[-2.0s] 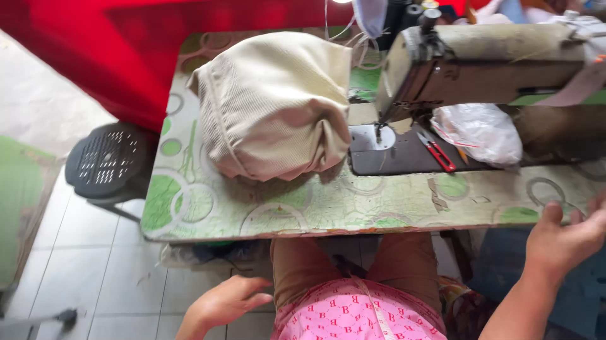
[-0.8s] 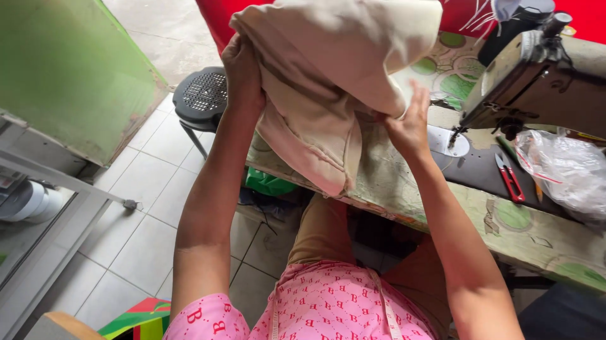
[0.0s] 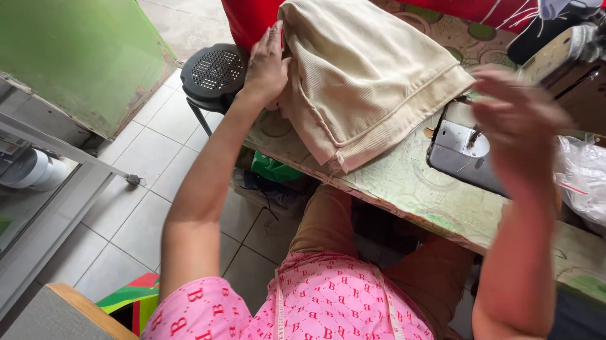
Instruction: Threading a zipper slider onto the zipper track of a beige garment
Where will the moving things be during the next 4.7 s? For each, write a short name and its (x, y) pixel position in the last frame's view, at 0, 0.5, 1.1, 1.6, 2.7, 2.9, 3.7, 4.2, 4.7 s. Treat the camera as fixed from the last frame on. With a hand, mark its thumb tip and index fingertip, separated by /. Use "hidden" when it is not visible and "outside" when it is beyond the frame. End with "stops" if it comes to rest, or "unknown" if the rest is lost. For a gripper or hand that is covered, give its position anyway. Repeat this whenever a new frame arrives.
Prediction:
beige ribbed garment with white zipper: (365, 83) (366, 76) (366, 68) (372, 96) (363, 96) (373, 107) (368, 103) (391, 86) (367, 94)
left hand: (288, 60)/(279, 23) (334, 95)/(338, 94) (369, 46)/(347, 47) (379, 118)/(372, 92) (306, 141)/(307, 138) (333, 157)/(338, 146) (304, 148)/(302, 141) (322, 68)/(304, 49) (390, 92)/(381, 42)

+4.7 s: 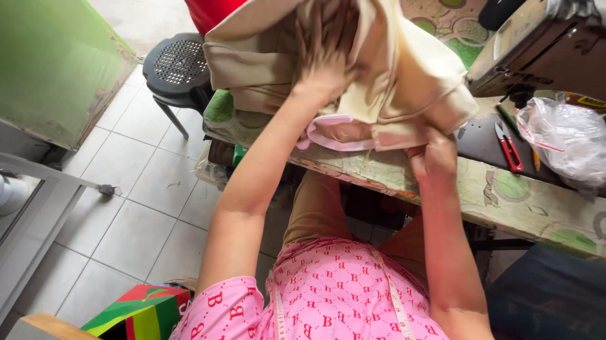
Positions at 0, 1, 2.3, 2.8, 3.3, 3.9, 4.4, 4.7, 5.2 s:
beige ribbed garment with white zipper: (346, 68) (338, 82) (334, 66) (328, 65) (328, 70) stops
left hand: (370, 63)/(356, 10) (347, 141)/(348, 142) (355, 97)/(351, 90) (407, 126)/(404, 117) (402, 127)/(406, 120) (400, 130)/(400, 119) (401, 129)/(401, 119) (396, 124)/(401, 110) (397, 131)/(401, 123)
right hand: (417, 118)/(427, 103) (404, 138)/(406, 134) (409, 122)/(409, 111) (413, 123)/(415, 115) (413, 123)/(415, 121) (410, 125)/(421, 114) (414, 126)/(424, 126) (407, 128)/(414, 117) (407, 132)/(419, 131)

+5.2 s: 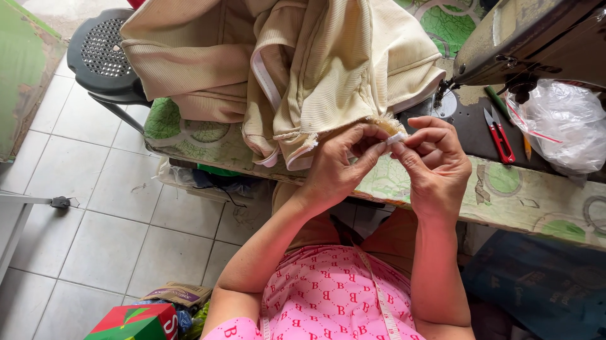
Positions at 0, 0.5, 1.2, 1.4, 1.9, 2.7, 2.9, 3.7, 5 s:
left hand: (386, 145)/(389, 135) (387, 144)/(392, 133) (390, 145)/(395, 134) (390, 146)/(397, 136) (392, 147)/(397, 138) (384, 150)/(387, 140) (382, 148)/(382, 141) (385, 150)/(389, 156) (387, 152)/(384, 143)
right hand: (395, 142)/(410, 140) (398, 138)/(405, 136) (401, 140)/(404, 140) (402, 138)/(405, 139) (427, 137)/(432, 136) (407, 130)/(390, 127) (402, 136)/(393, 129) (444, 133)/(440, 140) (455, 144)/(459, 152)

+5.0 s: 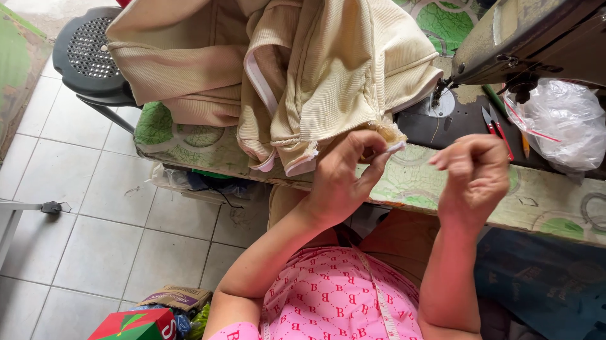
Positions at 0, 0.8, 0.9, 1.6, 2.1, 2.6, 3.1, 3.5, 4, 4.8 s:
beige ribbed garment with white zipper: (282, 76) (280, 75) (280, 74) (276, 75) (281, 65) (284, 40) (311, 54) (317, 84) (316, 91) (333, 104)
left hand: (386, 154)/(383, 145) (392, 144)/(386, 129) (391, 142)/(386, 128) (389, 142)/(381, 130) (319, 186)/(298, 166) (271, 109)/(261, 77) outside (279, 75)/outside (349, 109)/(350, 113) (410, 173)/(423, 127)
right hand: (454, 145)/(459, 153) (405, 136)/(412, 146) (403, 139)/(411, 150) (425, 136)/(436, 134) (405, 127)/(412, 78) (343, 108)/(348, 90) (322, 147)/(318, 150) (346, 201)/(339, 195) (429, 162)/(468, 138) (448, 178)/(457, 177)

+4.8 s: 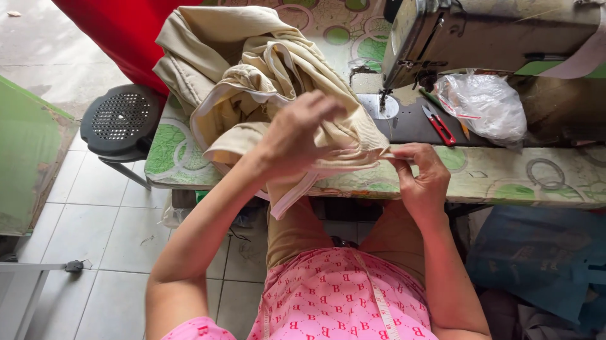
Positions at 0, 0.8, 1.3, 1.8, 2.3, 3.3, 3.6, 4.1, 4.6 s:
beige ribbed garment with white zipper: (270, 106) (305, 100) (332, 84) (326, 79) (328, 80) (310, 81) stops
small metal zipper slider: hidden hidden hidden hidden hidden (429, 182) (417, 183) (396, 183) (397, 187)
left hand: (346, 153)/(343, 115) (348, 155)/(361, 139) (359, 167)/(358, 140) (353, 165)/(355, 140) (351, 167)/(355, 141) (409, 177)/(424, 166) (389, 183)/(398, 177) (395, 184)/(391, 171) (400, 190)/(397, 181)
right hand: (386, 157)/(392, 154) (394, 165)/(387, 159) outside outside outside (431, 185)/(422, 188) (396, 190)/(388, 198) (397, 191)/(398, 179) (398, 193)/(399, 187)

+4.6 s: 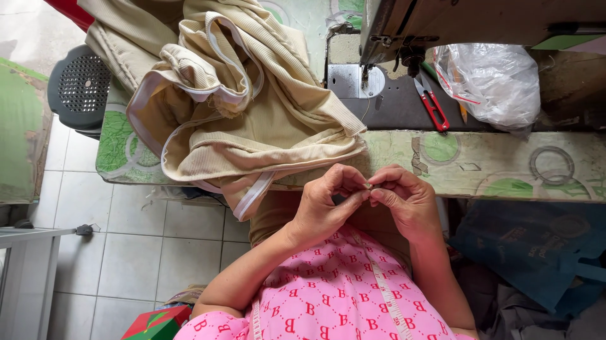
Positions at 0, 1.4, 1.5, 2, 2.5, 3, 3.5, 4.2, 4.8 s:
beige ribbed garment with white zipper: (232, 102) (202, 108) (202, 107) (198, 104) (195, 103) stops
small metal zipper slider: (368, 186) (382, 160) (378, 159) (369, 149) (360, 139) (372, 134) (365, 137) (361, 141) (358, 141)
left hand: (369, 193)/(365, 182) (340, 144)/(340, 142) (337, 138)/(341, 142) (329, 134)/(332, 133) (331, 136)/(330, 129) (338, 139)/(335, 132) (345, 144)/(344, 138) stops
right hand: (372, 189)/(374, 182) (380, 141)/(371, 139) (378, 139)/(368, 137) (350, 131)/(349, 125) (363, 143)/(359, 130) (375, 136)/(374, 128) (368, 137)/(370, 133) (362, 139)/(365, 136) (360, 141)/(365, 136)

